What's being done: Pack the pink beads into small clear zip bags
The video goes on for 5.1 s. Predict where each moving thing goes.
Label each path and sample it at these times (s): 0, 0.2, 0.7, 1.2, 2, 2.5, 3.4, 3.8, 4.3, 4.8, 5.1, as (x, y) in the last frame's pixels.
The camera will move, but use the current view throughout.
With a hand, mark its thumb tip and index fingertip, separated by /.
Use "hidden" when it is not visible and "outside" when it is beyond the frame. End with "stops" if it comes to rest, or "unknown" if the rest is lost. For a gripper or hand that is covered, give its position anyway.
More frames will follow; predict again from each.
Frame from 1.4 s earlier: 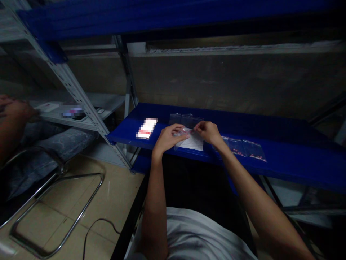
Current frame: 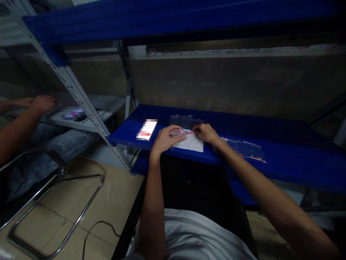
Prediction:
right hand: (196, 132)/(192, 131) (197, 132)/(193, 132) (184, 129)/(183, 131) (197, 128)/(192, 127) (196, 131)/(192, 132) (186, 129)/(186, 130) (194, 132)/(191, 132) (196, 132)/(192, 133) (188, 131)/(187, 133) (187, 131)/(185, 134) (193, 129)/(191, 129)

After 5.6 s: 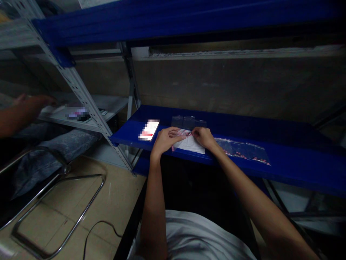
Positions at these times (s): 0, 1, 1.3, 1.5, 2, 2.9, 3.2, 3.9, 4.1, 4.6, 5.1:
small clear zip bag with pink beads: (178, 138) (188, 143) (196, 143) (199, 143) (207, 144) (210, 146) (221, 145) (249, 142) (252, 143) (247, 148) (233, 147)
left hand: (186, 138)/(182, 131) (192, 139)/(190, 133) (191, 135)/(188, 135) (192, 133)/(189, 133) (200, 132)/(197, 133) (200, 133)/(200, 136) (208, 134)/(209, 136) (233, 143)/(231, 142) (237, 144)/(237, 145) (232, 148)/(227, 141) (220, 151)/(224, 148)
right hand: (195, 134)/(191, 135) (187, 143)/(190, 143) (195, 139)/(197, 136) (197, 136)/(200, 135) (206, 133)/(208, 135) (201, 133)/(200, 136) (211, 133)/(211, 137) unknown

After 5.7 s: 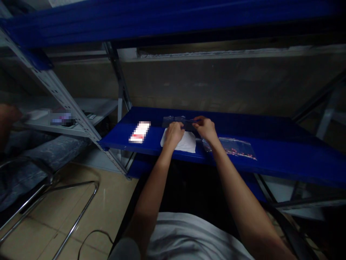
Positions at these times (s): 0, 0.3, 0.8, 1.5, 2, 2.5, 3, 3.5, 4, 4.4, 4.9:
small clear zip bag: (182, 121) (180, 123) (183, 120) (187, 107) (184, 106) (187, 113) (182, 137) (180, 136) (180, 137) (176, 137) (167, 137)
left hand: (184, 130)/(183, 126) (176, 123)/(174, 121) (175, 114)/(175, 118) (217, 170)/(216, 170) (219, 172)/(213, 163) (200, 166)/(201, 169) (184, 138)/(183, 136) (183, 141)/(178, 124) (186, 141)/(181, 127) (184, 139)/(180, 130) (174, 138)/(172, 131)
right hand: (193, 125)/(193, 121) (184, 123)/(187, 117) (188, 114)/(189, 114) (193, 107)/(196, 104) (190, 105)/(191, 101) (193, 112)/(194, 108) (186, 134)/(188, 126) (184, 135)/(188, 134) (182, 134)/(186, 139) (181, 133)/(183, 140) (186, 132)/(182, 132)

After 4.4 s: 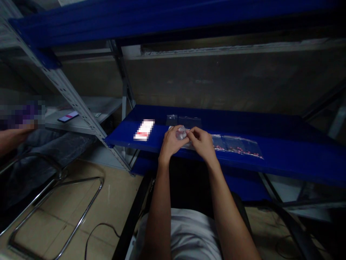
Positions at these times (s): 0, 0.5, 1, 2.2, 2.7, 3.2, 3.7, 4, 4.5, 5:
small clear zip bag: (182, 135) (173, 135) stops
left hand: (189, 138)/(185, 128) (179, 137)/(176, 129) (179, 137)/(175, 129) (182, 137)/(177, 129) (181, 137)/(176, 129) (181, 138)/(178, 130) (181, 137)/(177, 129) (182, 137)/(179, 130) (182, 137)/(178, 129) (179, 136)/(175, 129)
right hand: (186, 131)/(188, 138) (191, 131)/(187, 130) (186, 133)/(183, 133) (189, 132)/(186, 132) (187, 132)/(185, 133) (183, 125)/(181, 127) (184, 135)/(182, 136) (185, 128)/(184, 129) (187, 129)/(184, 130) (181, 136)/(178, 137)

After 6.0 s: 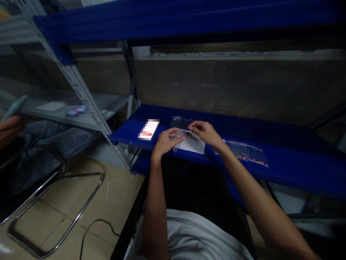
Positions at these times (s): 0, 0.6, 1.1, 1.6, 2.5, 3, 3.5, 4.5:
small clear zip bag: (178, 137) (178, 137) (179, 137) (179, 137) (178, 137) (178, 138) (180, 139) (192, 141)
left hand: (185, 138)/(182, 131) (184, 137)/(180, 130) (183, 137)/(181, 131) (184, 138)/(181, 130) (183, 137)/(180, 130) (183, 138)/(180, 130) (183, 139)/(182, 131) (189, 132)/(189, 133)
right hand: (190, 129)/(188, 130) (192, 134)/(189, 135) (189, 128)/(189, 130) (191, 127)/(190, 130) (192, 133)/(191, 133) (192, 130)/(191, 131) (181, 134)/(181, 138) (197, 133)/(200, 135)

